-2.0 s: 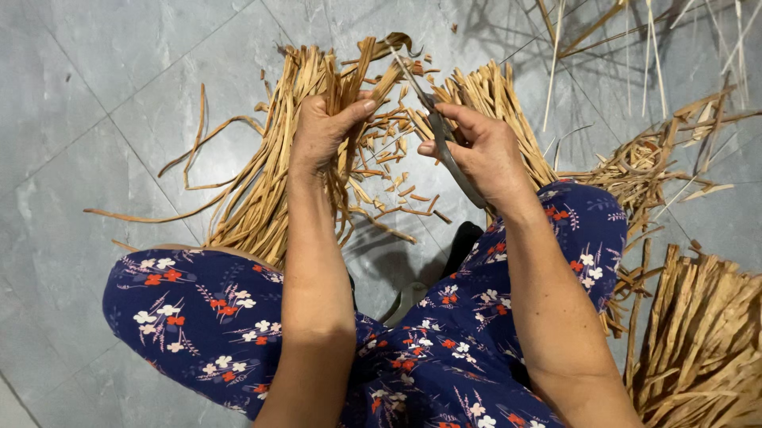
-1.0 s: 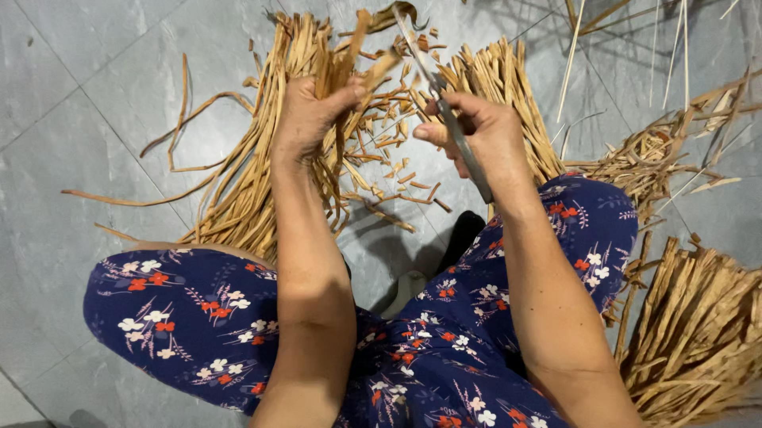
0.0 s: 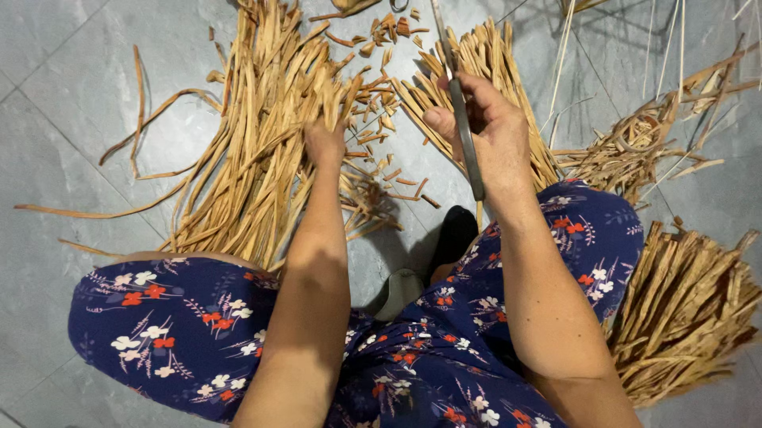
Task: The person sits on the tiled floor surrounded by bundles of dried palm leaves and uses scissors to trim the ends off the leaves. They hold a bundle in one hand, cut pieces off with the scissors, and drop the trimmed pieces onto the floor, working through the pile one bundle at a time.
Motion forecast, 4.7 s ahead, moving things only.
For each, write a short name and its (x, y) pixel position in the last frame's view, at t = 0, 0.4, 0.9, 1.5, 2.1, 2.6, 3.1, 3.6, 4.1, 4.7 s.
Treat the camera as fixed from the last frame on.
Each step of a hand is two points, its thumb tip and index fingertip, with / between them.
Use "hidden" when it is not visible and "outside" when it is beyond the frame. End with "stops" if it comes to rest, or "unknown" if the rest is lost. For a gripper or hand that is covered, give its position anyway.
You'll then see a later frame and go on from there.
large dark metal scissors: (457, 97) (456, 91) (427, 96) (421, 106) (416, 111) (416, 112) (455, 102) (454, 95) (431, 101) (410, 123)
small bunch of dried palm leaves: (338, 149) (356, 120) (361, 141) (370, 146) (367, 150) (346, 149) (258, 149) (294, 179) (299, 133) (296, 157)
left hand: (346, 114)/(328, 112) (367, 64)/(371, 62) (379, 101)/(374, 92) (384, 101)/(380, 90) (383, 98)/(376, 94) (362, 100)/(357, 100) (225, 37)/(204, 32) (271, 135)/(257, 141) (310, 55)/(304, 48) (333, 93)/(321, 79)
right hand: (424, 113)/(443, 83) (418, 99)/(460, 46) (387, 144)/(435, 69) (385, 147)/(430, 78) (378, 140)/(400, 87) (378, 124)/(399, 86) (417, 114)/(433, 82) (416, 106)/(432, 78) (398, 129)/(421, 85) (383, 153)/(393, 118)

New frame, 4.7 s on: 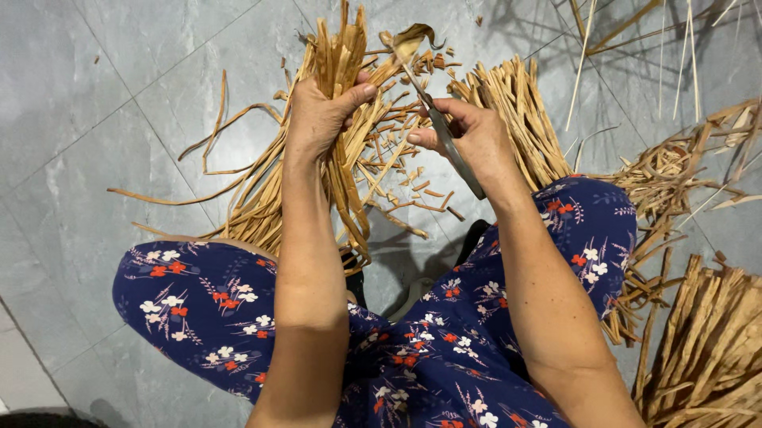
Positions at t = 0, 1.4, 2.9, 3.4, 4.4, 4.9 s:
large dark metal scissors: (435, 115) (444, 100) (453, 105) (460, 102) (453, 120) (440, 113)
small bunch of dried palm leaves: (337, 143) (337, 163) (361, 204) (351, 162) (313, 146) (304, 149)
left hand: (373, 91)/(365, 81) (342, 129)/(327, 129) (357, 164)/(356, 166) (357, 98)/(347, 102) (340, 113)/(334, 91) (337, 114)/(329, 105)
right hand: (409, 138)/(420, 113) (417, 119)/(434, 95) (428, 121)/(439, 99) (432, 113)/(445, 90) (425, 150)/(434, 97) (417, 147)/(428, 99)

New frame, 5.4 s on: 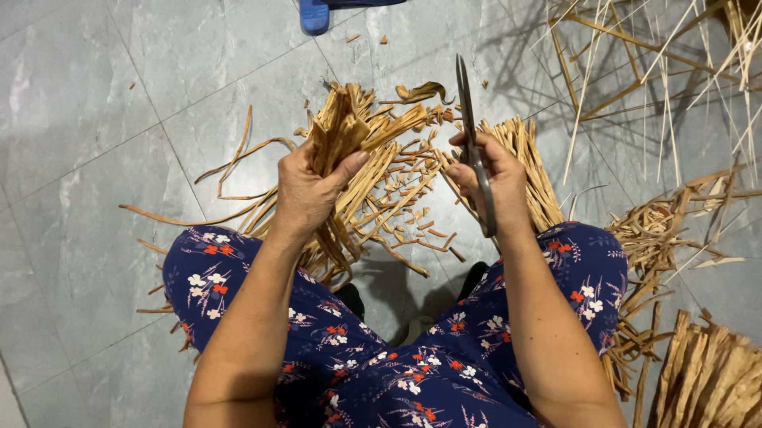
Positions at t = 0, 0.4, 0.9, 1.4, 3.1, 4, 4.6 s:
large dark metal scissors: (474, 149) (492, 144) (490, 141) (432, 174) (516, 142) (508, 139) (500, 150)
small bunch of dried palm leaves: (329, 184) (365, 198) (387, 210) (375, 197) (278, 161) (371, 221) (370, 156)
left hand: (363, 157)/(359, 144) (399, 179)/(402, 166) (422, 193)/(428, 180) (394, 165)/(392, 157) (337, 106)/(333, 107) (398, 196)/(391, 192) (398, 133)/(394, 126)
right hand: (445, 168)/(455, 140) (450, 167)/(469, 130) (447, 170)/(458, 136) (400, 197)/(433, 151) (484, 140)/(492, 130) (478, 155)/(500, 125) (475, 164)/(502, 129)

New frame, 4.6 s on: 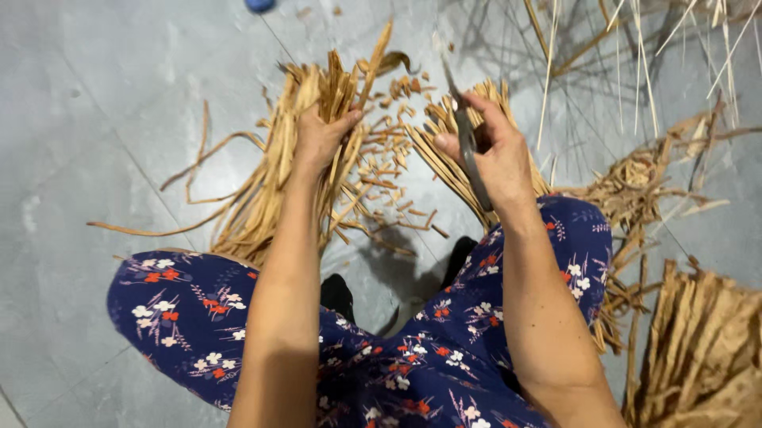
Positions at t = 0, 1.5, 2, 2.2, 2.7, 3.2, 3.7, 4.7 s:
large dark metal scissors: (463, 122) (432, 140) (444, 129) (452, 131) (466, 125) (470, 130) (458, 125) (446, 138)
small bunch of dried palm leaves: (333, 143) (292, 156) (286, 154) (275, 167) (81, 125) (320, 176) (328, 208) (328, 173)
left hand: (359, 114)/(354, 106) (305, 147)/(287, 145) (307, 137)/(289, 122) (285, 116)/(285, 112) (105, 160)/(104, 129) (359, 155)/(343, 149) (360, 177)/(350, 171) (356, 150)/(355, 132)
right hand: (438, 141)/(464, 99) (410, 170)/(419, 125) (420, 150)/(426, 119) (426, 146)/(433, 120) (439, 137)/(447, 112) (441, 142)/(452, 114) (434, 146)/(449, 117) (422, 171)/(444, 122)

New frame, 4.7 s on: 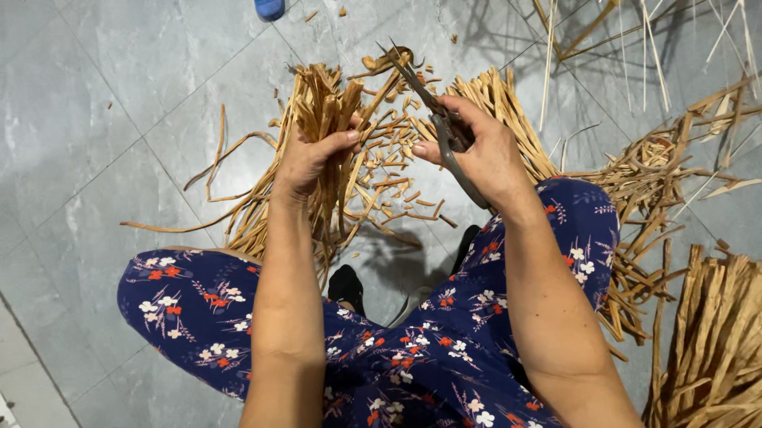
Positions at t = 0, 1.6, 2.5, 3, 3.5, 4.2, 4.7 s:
large dark metal scissors: (438, 119) (455, 115) (449, 105) (429, 107) (392, 140) (387, 135) (396, 129)
small bunch of dried palm leaves: (329, 160) (207, 171) (329, 192) (306, 138) (324, 161) (332, 162) (332, 169)
left hand: (354, 137)/(353, 120) (285, 104)/(277, 92) (360, 158)/(345, 150) (324, 101)/(316, 87) (348, 148)/(342, 133) (358, 145)/(354, 138) (355, 149)/(355, 132)
right hand: (415, 152)/(438, 105) (423, 129)/(435, 101) (426, 131)/(439, 103) (404, 138)/(423, 92) (372, 178)/(392, 123) (364, 173)/(380, 116) (375, 161)/(383, 112)

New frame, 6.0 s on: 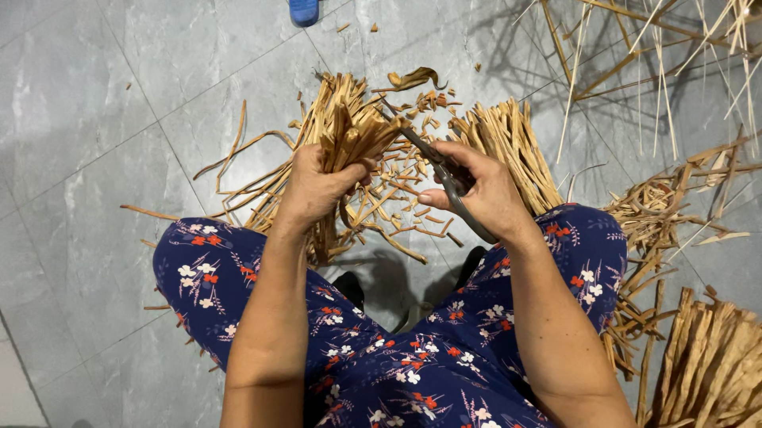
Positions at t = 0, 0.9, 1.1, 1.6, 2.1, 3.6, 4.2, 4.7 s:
large dark metal scissors: (439, 164) (433, 172) (457, 148) (433, 182) (415, 164) (385, 182) (365, 229) (384, 215)
small bunch of dried palm leaves: (337, 178) (346, 189) (350, 189) (362, 197) (380, 144) (268, 207) (364, 211) (358, 176)
left hand: (366, 166)/(371, 157) (380, 181)/(378, 172) (384, 180)/(383, 168) (399, 189)/(390, 176) (406, 108)/(403, 93) (246, 102)/(237, 106) (382, 176)/(390, 171) (368, 149)/(367, 137)
right hand: (423, 199)/(435, 150) (415, 201)/(429, 151) (427, 178)/(448, 129) (421, 210)/(432, 162) (382, 195)/(410, 117) (391, 165)/(386, 155) (366, 215)/(362, 199) (385, 207)/(384, 190)

